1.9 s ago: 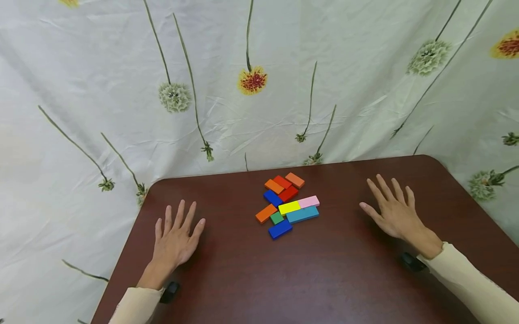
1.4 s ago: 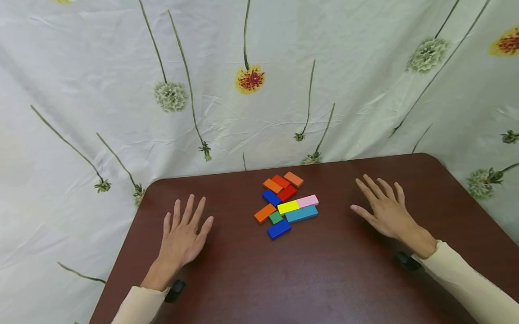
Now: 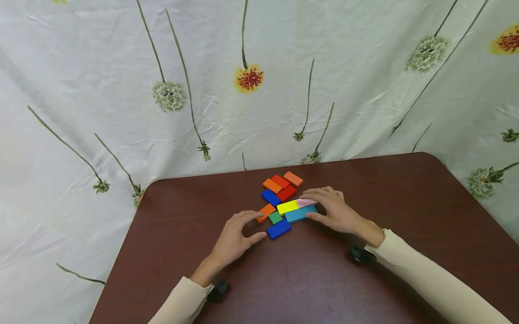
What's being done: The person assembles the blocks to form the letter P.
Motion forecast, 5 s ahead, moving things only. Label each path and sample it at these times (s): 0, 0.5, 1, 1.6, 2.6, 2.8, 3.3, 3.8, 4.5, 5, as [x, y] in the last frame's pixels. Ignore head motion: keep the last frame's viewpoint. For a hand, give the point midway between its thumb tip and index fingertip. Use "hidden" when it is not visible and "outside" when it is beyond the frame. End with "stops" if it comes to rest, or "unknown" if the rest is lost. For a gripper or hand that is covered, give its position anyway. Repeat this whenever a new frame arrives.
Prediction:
long light blue block: [301, 213] [301, 214] [300, 214] [302, 215] [302, 216] [302, 216] [303, 215] [305, 218] [303, 250] [294, 262]
left hand: [255, 225] [264, 233] stops
right hand: [292, 207] [288, 214] [287, 215] [288, 217] [289, 218] [289, 218] [290, 218] [293, 219] [291, 250] [276, 258]

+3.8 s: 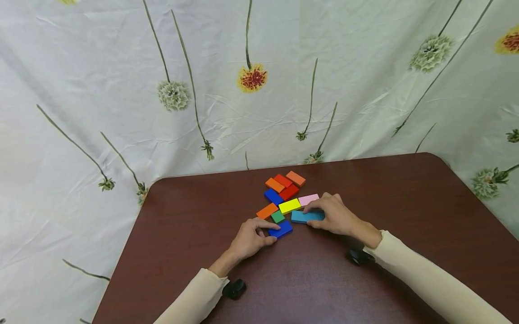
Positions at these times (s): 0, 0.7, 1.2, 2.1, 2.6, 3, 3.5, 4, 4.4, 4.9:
long light blue block: [307, 217] [305, 249] [297, 260] [282, 292] [277, 300] [275, 300] stops
right hand: [295, 218] [293, 249] [279, 256] [271, 277] [269, 285] [266, 286] stops

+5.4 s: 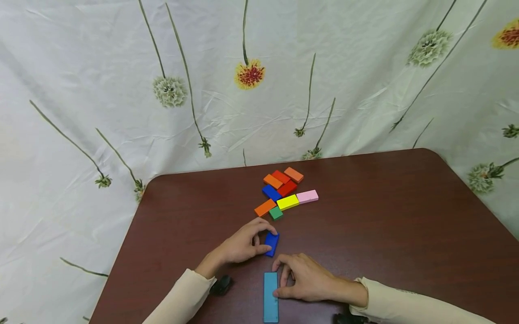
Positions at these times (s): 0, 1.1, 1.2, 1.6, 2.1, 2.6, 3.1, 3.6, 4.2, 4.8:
dark blue block: [271, 244] [269, 255] stops
left hand: [264, 241] [260, 252] stops

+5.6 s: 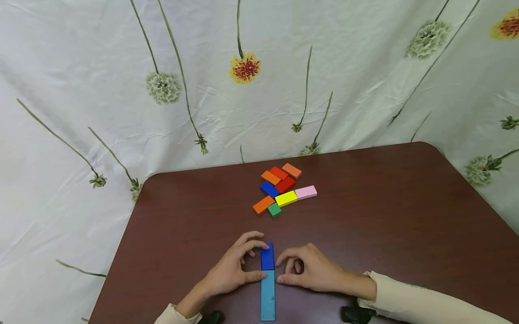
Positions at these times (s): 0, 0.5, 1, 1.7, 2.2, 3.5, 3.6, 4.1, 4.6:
orange block: [263, 204] [263, 204] [263, 204] [263, 204] [263, 203] [263, 206] [263, 207] [263, 209] [263, 219]
left hand: [258, 261] [260, 272] stops
right hand: [266, 272] [270, 242] [267, 214] [256, 205] [250, 207] [253, 210] [253, 210] [254, 212] [254, 222]

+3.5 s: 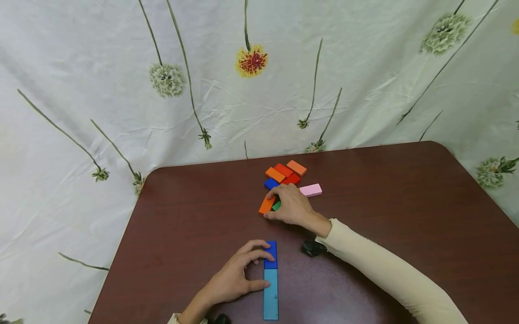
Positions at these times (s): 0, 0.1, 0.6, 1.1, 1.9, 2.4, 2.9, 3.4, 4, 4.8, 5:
orange block: [268, 204] [267, 205] [267, 208] [267, 217] [269, 222] [269, 223] [269, 226] stops
right hand: [257, 207] [257, 208] [257, 210] [257, 220] [259, 220] [260, 222] [259, 225] [259, 226] [258, 228] [257, 224] [258, 219]

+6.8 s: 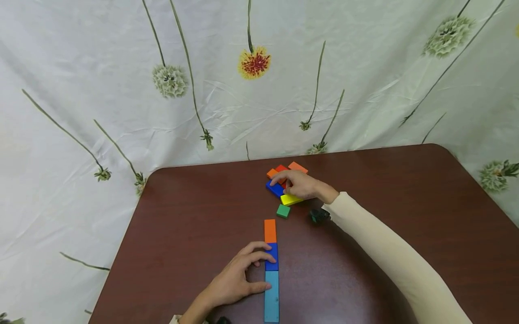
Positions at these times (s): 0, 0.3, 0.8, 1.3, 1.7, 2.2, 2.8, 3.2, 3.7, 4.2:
dark blue block: [275, 189] [275, 189] [273, 190] [271, 195] [270, 204] [270, 205] [270, 208] stops
right hand: [269, 188] [267, 190] [262, 191] [259, 196] [258, 205] [259, 202] [259, 206] [259, 207] [259, 208] [261, 203]

